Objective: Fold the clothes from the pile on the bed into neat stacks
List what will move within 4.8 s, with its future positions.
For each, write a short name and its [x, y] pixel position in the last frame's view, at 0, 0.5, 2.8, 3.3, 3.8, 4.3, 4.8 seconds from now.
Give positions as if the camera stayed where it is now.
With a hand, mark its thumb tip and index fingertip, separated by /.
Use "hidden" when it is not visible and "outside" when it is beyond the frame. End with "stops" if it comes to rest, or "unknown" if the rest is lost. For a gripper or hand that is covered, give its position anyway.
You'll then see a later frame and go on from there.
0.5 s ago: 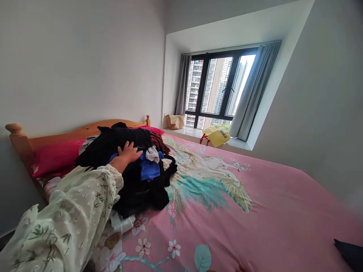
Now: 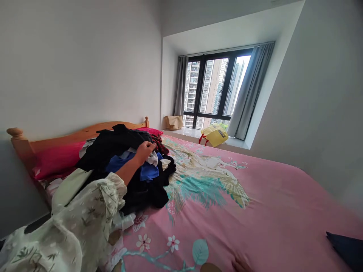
left hand: [154, 147]/[155, 149] outside unknown

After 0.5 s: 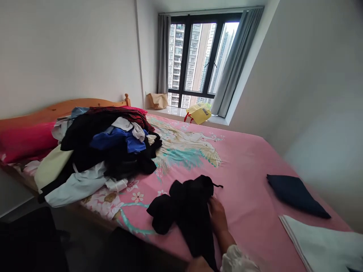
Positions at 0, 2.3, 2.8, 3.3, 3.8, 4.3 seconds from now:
black Nike shorts: [188, 212] hidden outside outside outside outside

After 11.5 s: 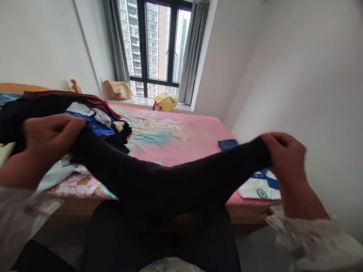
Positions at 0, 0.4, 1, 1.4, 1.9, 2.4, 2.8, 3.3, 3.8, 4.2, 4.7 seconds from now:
black Nike shorts: [169, 189] [174, 167] [173, 169] [174, 163] [174, 167] [171, 161] [179, 154] [180, 157] [171, 153] [177, 167] [174, 166]
right hand: [259, 137]/[260, 137] [221, 140]/[222, 138] [198, 192]/[196, 182] [208, 173]/[205, 165] [202, 180]/[192, 165] [203, 158]/[200, 156] [216, 133]/[207, 122] [221, 144]/[219, 141] [226, 118]/[224, 104] [219, 128]/[218, 125] [229, 131]/[224, 129]

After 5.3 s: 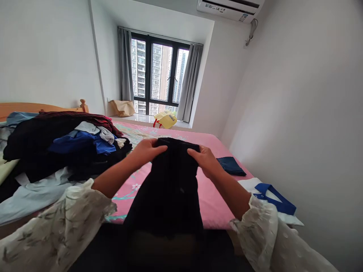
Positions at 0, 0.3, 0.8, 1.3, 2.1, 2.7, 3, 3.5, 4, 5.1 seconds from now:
black Nike shorts: [170, 193] [164, 201] [164, 205] [165, 214] [169, 198] [193, 195] [203, 196] [200, 216] [191, 197] [166, 159]
left hand: [169, 149]/[167, 149] [173, 164]/[173, 163] [170, 163]/[171, 164] [177, 173]/[172, 165] [197, 200]/[205, 190] [165, 204]/[170, 208] [172, 239]/[181, 242] [167, 204]/[176, 210] [154, 179]/[160, 180] [143, 169]/[142, 165]
right hand: [187, 151]/[187, 150] [177, 164]/[173, 162] [181, 165]/[176, 164] [181, 163]/[173, 162] [184, 173]/[190, 181] [222, 168]/[223, 163] [240, 170]/[243, 168] [244, 182]/[243, 176] [241, 169]/[241, 160] [203, 160]/[198, 156]

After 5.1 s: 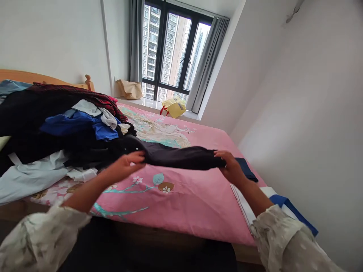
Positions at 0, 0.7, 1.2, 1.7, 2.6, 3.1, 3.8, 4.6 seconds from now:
black Nike shorts: [176, 156] [175, 187] [176, 190] [174, 190] [173, 188] [181, 202] [182, 204] [178, 203]
left hand: [146, 166]/[146, 161] [156, 204]/[154, 212] [148, 190]/[144, 204] [135, 185]/[136, 182] [150, 209]/[165, 198] [169, 239]/[178, 228] [165, 187]/[160, 175] [156, 174]/[161, 170]
right hand: [220, 162]/[215, 157] [209, 191]/[209, 195] [209, 193]/[209, 196] [208, 194]/[209, 195] [208, 191]/[209, 193] [225, 199]/[227, 198] [204, 198]/[207, 190] [207, 188]/[204, 183]

